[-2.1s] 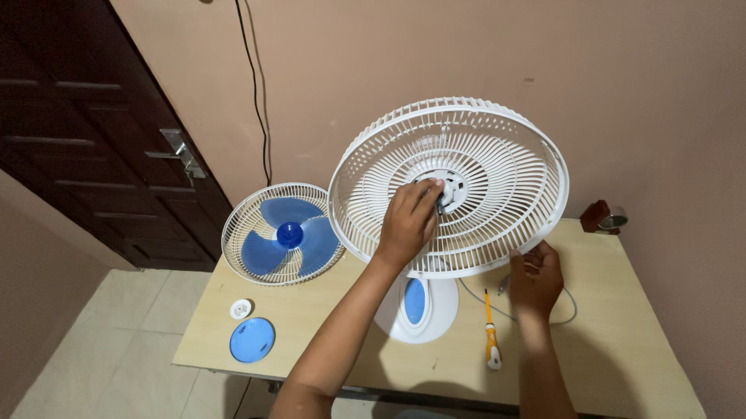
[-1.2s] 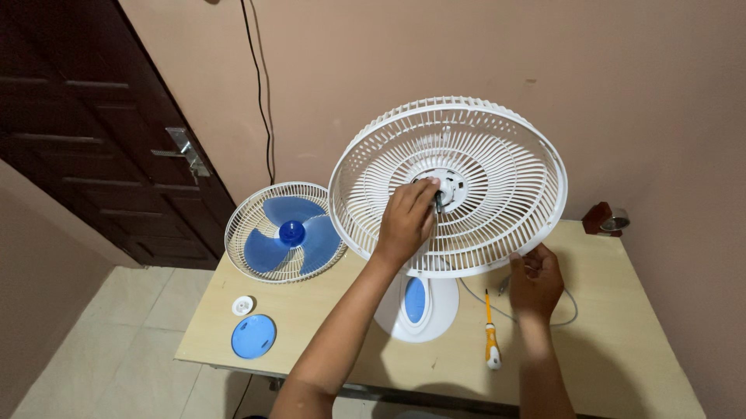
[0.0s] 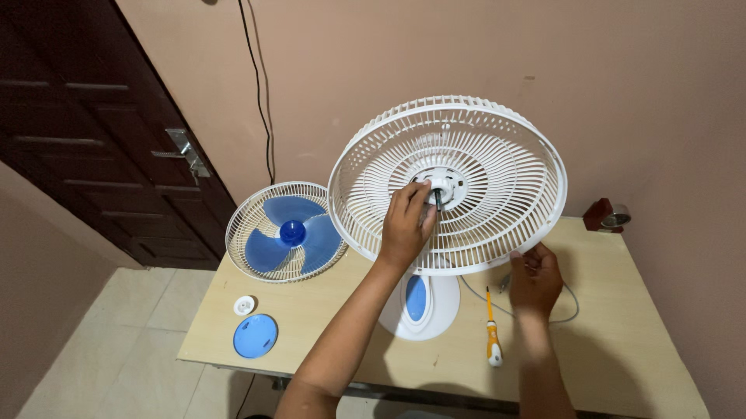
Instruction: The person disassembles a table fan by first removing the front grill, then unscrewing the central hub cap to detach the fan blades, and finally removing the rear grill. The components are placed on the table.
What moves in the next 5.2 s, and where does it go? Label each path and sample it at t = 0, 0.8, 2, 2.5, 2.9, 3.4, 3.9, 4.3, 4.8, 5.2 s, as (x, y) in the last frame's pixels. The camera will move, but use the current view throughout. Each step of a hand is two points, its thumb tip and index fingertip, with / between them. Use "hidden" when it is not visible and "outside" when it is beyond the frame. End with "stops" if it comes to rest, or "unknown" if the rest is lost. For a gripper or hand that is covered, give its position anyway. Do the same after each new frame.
left hand: (433, 210)/(427, 183) (434, 212)/(443, 180) (430, 209)/(433, 182) (432, 217)/(425, 189) (437, 213)/(437, 184) (444, 212)/(432, 179) (436, 216)/(437, 184) (435, 212)/(440, 180) (451, 209)/(425, 195) (441, 217)/(428, 196)
right hand: (516, 254)/(528, 243) (450, 273)/(448, 260) stops

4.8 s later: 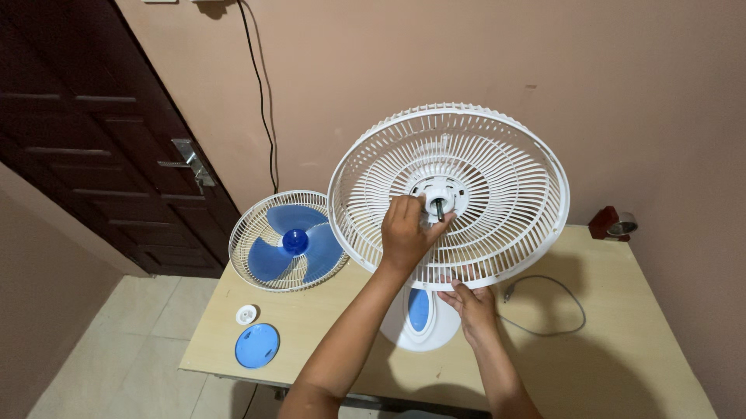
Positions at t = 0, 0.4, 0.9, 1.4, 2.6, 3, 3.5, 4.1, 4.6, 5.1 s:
white plastic ring nut: (438, 200) (440, 200) (439, 200) (440, 202) (439, 209) (435, 232) (397, 247) (299, 264) (293, 310) (284, 305)
white rear fan grill: (448, 197) (449, 197) (448, 196) (448, 196) (450, 199) (449, 199) (459, 199) (482, 196) stops
left hand: (450, 216)/(424, 202) (440, 224)/(427, 202) (437, 223)/(435, 191) (443, 222)/(434, 187) (449, 219)/(427, 198) (446, 246)/(423, 221) (409, 261)/(387, 232) (297, 266)/(304, 263) (305, 316)/(286, 306) (288, 315)/(281, 304)
right hand: (455, 282)/(456, 266) (455, 283)/(455, 267) (456, 283)/(456, 267) (456, 283)/(456, 267) (455, 284)/(458, 265) (453, 282)/(454, 267) (449, 280)/(447, 269) (447, 292)/(442, 288) (411, 334)/(408, 332) (409, 344)/(407, 343)

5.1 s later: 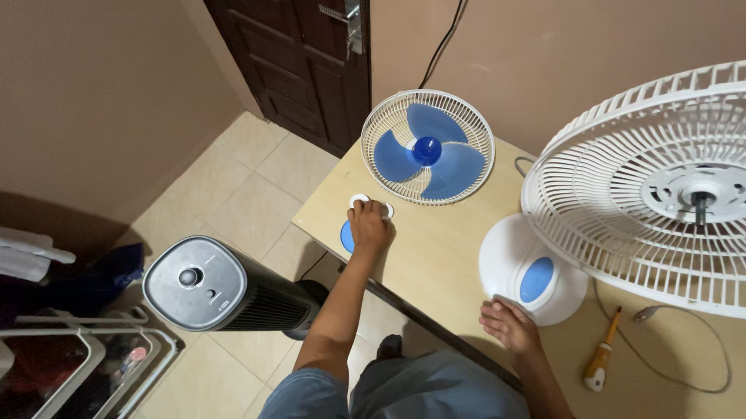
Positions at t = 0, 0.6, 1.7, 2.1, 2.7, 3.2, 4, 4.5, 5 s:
white rear fan grill: (682, 190) (682, 190) (650, 178) (644, 182) (643, 180) (639, 179) (636, 179) (644, 177) (650, 175)
left hand: (385, 221)/(382, 207) (483, 206)/(459, 167) (574, 116)/(570, 115) (551, 130)/(546, 133) (526, 161)/(531, 164) (523, 189)/(530, 190) (545, 231)/(537, 216) (527, 161)/(506, 125) (561, 125)/(568, 96)
right hand: (498, 305)/(493, 300) (644, 330)/(648, 329) (710, 296)/(721, 277) (731, 298)/(737, 280) (701, 293)/(694, 282) (630, 281)/(634, 272) (591, 270)/(583, 265) (627, 277)/(620, 270) (677, 287)/(671, 281)

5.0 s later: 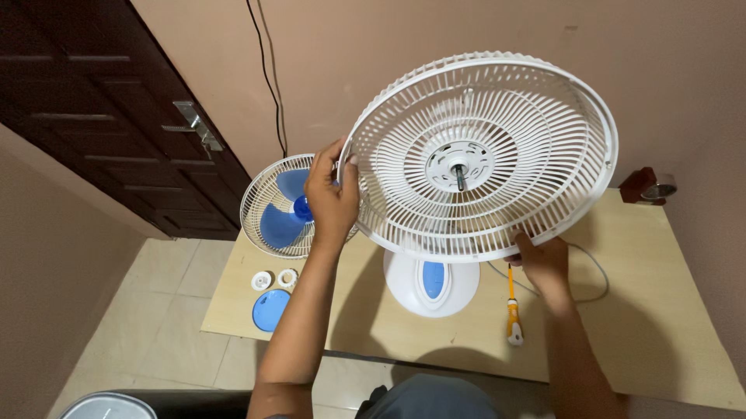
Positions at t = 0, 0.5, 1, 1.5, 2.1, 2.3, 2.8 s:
left hand: (352, 159)/(344, 139) (353, 188)/(350, 177) (384, 225)/(375, 216) (410, 245)/(399, 230) (352, 165)/(327, 140) (357, 153)/(334, 124) (348, 165)/(346, 145)
right hand: (519, 234)/(516, 231) (530, 230)/(527, 234) (489, 245)/(487, 251) (492, 244)/(488, 245) (529, 235)/(523, 239) (535, 231)/(530, 235) (552, 218)/(550, 224)

